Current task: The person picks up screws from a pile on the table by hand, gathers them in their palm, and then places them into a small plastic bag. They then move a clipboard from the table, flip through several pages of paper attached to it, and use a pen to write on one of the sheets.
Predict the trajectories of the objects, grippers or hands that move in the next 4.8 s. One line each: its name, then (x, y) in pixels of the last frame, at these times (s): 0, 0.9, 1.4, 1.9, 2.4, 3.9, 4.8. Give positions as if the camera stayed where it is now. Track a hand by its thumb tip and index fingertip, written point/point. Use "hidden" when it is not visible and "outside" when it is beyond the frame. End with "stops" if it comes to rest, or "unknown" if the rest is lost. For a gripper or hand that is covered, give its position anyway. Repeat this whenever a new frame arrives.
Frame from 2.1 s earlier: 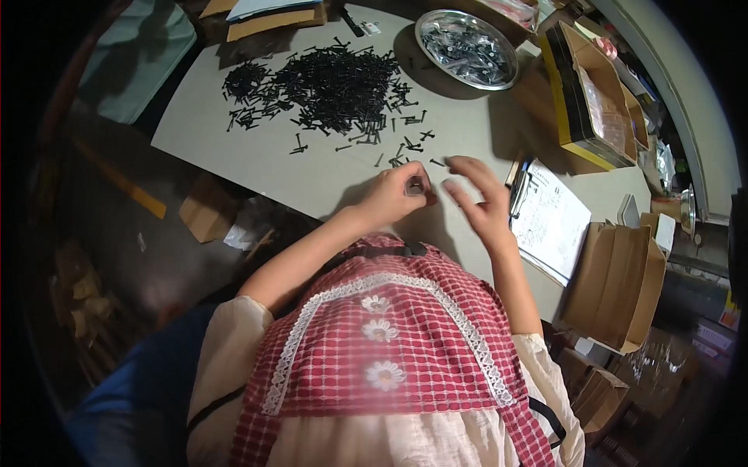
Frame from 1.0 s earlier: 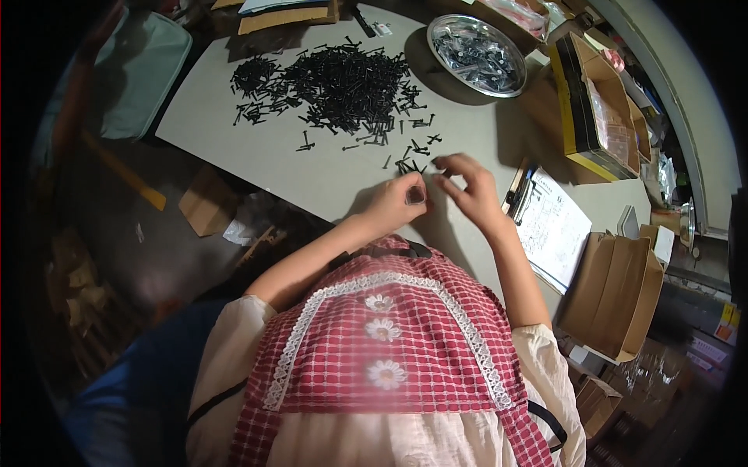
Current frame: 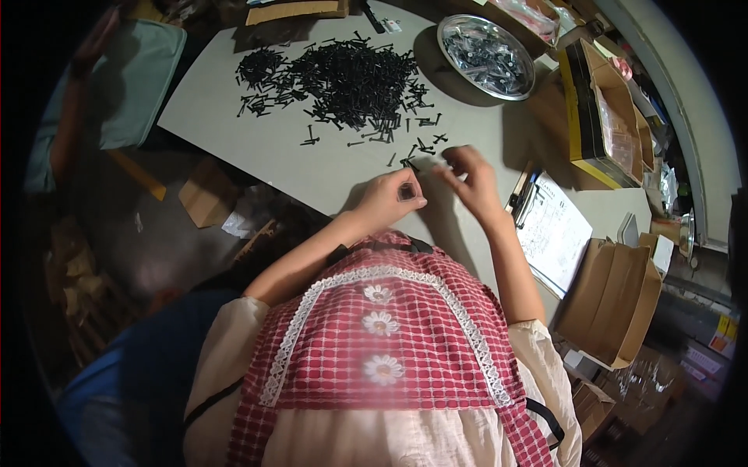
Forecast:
right hand: (438, 170)/(444, 157) (449, 147)/(449, 139) (435, 162)/(436, 147) (440, 183)/(447, 173) (454, 145)/(458, 141) (457, 164)/(461, 160) (468, 180)/(470, 171)

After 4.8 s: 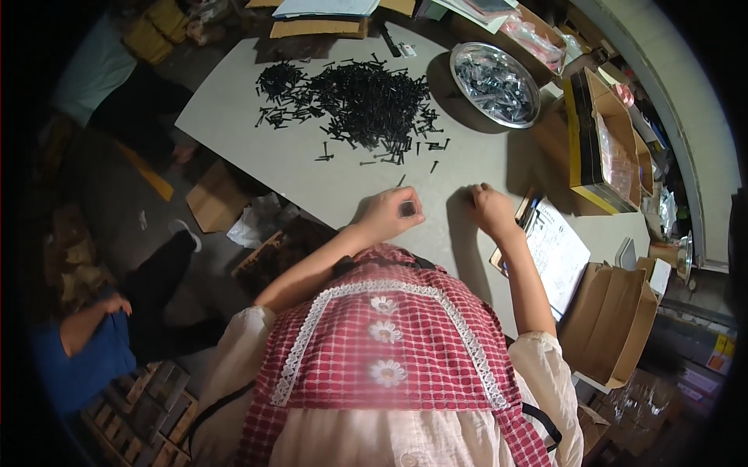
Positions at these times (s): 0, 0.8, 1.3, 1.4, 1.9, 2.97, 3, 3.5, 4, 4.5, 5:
small clear plastic bag: (407, 209) (407, 208) (401, 210) (402, 212) (400, 207) (422, 204) (421, 203) (417, 207) (422, 195) hidden hidden
black screw: (401, 181) (401, 181) (420, 183) (407, 204) hidden hidden hidden hidden hidden hidden hidden
left hand: (421, 216)/(414, 209) (420, 217)/(413, 209) (414, 218)/(409, 204) (416, 216)/(412, 198) (412, 215)/(405, 208) (414, 195)/(413, 190) (413, 192)/(412, 188) (414, 199)/(410, 196) (400, 190)/(397, 189) (391, 191)/(390, 191) (399, 190)/(396, 189)
right hand: (472, 203)/(474, 193) (434, 194)/(428, 178) (421, 197)/(419, 184) (415, 209)/(412, 197) (438, 154)/(444, 151) (432, 202)/(435, 198) (431, 202)/(435, 199) (422, 206)/(425, 201) (434, 188)/(437, 193) (596, 132)/(606, 117) (598, 143)/(593, 143)

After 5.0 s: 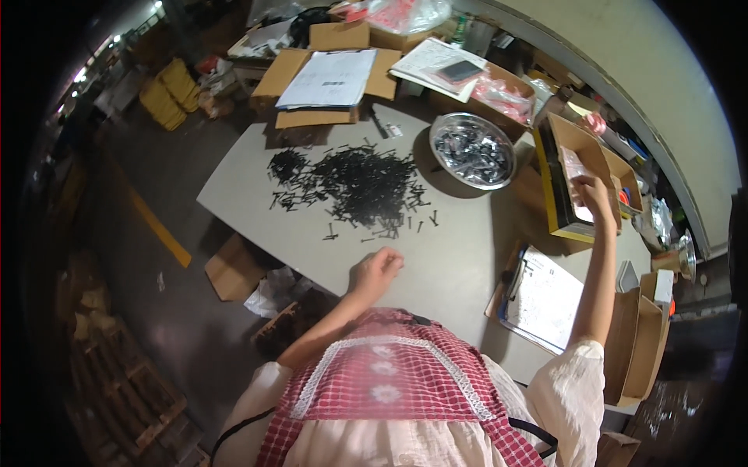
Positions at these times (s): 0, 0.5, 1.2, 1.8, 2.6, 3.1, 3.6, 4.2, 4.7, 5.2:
small clear plastic bag: (577, 193) (598, 187) (442, 258) (447, 279) (431, 273) (433, 270) (431, 272) (429, 274) (430, 276) (418, 267)
left hand: (398, 261)/(396, 260) (396, 260)/(396, 256) (434, 257)/(433, 253) (422, 261)/(425, 250) (428, 265)/(425, 266) (424, 264)/(425, 266) (422, 267)/(424, 267) (423, 270)/(421, 267) (424, 275)/(419, 272) (413, 265)/(409, 259)
right hand: (575, 181)/(571, 183) (607, 175)/(598, 178) (449, 256)/(451, 253) (438, 268)/(445, 276) (428, 273)/(429, 262) (434, 268)/(432, 262) (431, 270)/(429, 264) (421, 279)/(422, 262) (428, 272)/(423, 261) (421, 276)/(417, 261)

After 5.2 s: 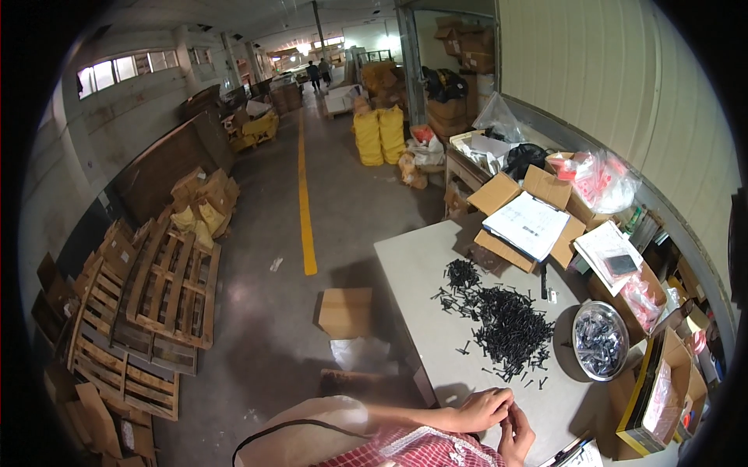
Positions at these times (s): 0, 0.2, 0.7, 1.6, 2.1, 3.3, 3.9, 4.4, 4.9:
small clear plastic bag: (508, 411) (512, 415) (509, 419) (498, 424) (498, 419) (497, 421) (488, 402) stops
left hand: (506, 407)/(507, 401) (508, 410)/(508, 405) (507, 414)/(509, 413) (500, 418)/(495, 416) (498, 399)/(493, 408) (494, 419)/(504, 418) (496, 409)/(492, 402) stops
right hand: (506, 419)/(511, 406) (508, 420)/(512, 409) (515, 420)/(514, 414) (505, 426)/(512, 424) (501, 436)/(505, 429) (483, 437)/(486, 421) (505, 374)/(540, 359) (517, 382)/(522, 378) (532, 402)/(530, 401)

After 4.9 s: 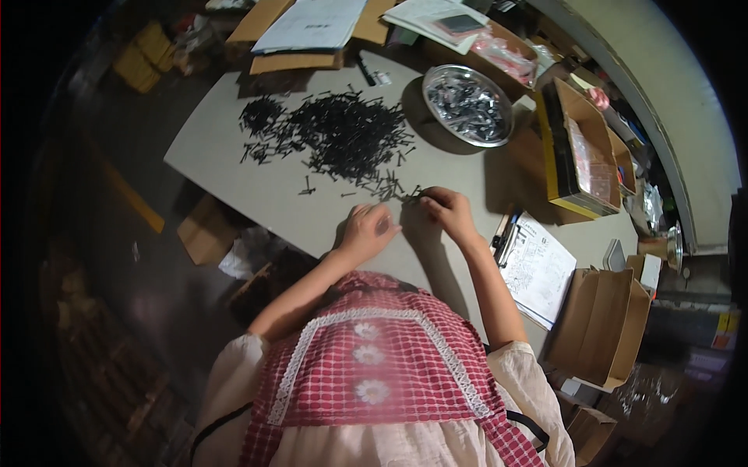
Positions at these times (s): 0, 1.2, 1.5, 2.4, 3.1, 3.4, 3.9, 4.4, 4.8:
right hand: (426, 201)/(423, 200) (442, 208)/(442, 201) (445, 211)/(445, 200) (434, 199)/(440, 198) (415, 204)/(413, 191) (425, 212)/(423, 208) (388, 233)/(384, 222) (414, 208)/(413, 199) (419, 226)/(421, 223)

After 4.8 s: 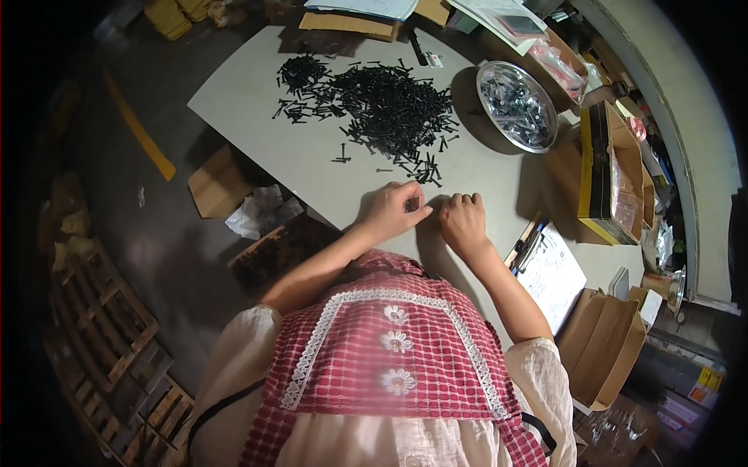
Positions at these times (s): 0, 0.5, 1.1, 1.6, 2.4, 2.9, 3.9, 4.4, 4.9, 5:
black screw: hidden hidden (430, 188) (430, 188) (430, 188) (449, 196) hidden hidden hidden hidden
right hand: (447, 215)/(449, 212) (446, 186)/(448, 168) (457, 212)/(463, 207) (461, 199)/(464, 189) (442, 196)/(440, 187) (450, 206)/(447, 190) (428, 189)/(429, 180) (438, 195)/(443, 184) (432, 202)/(435, 191) (424, 208)/(423, 193)

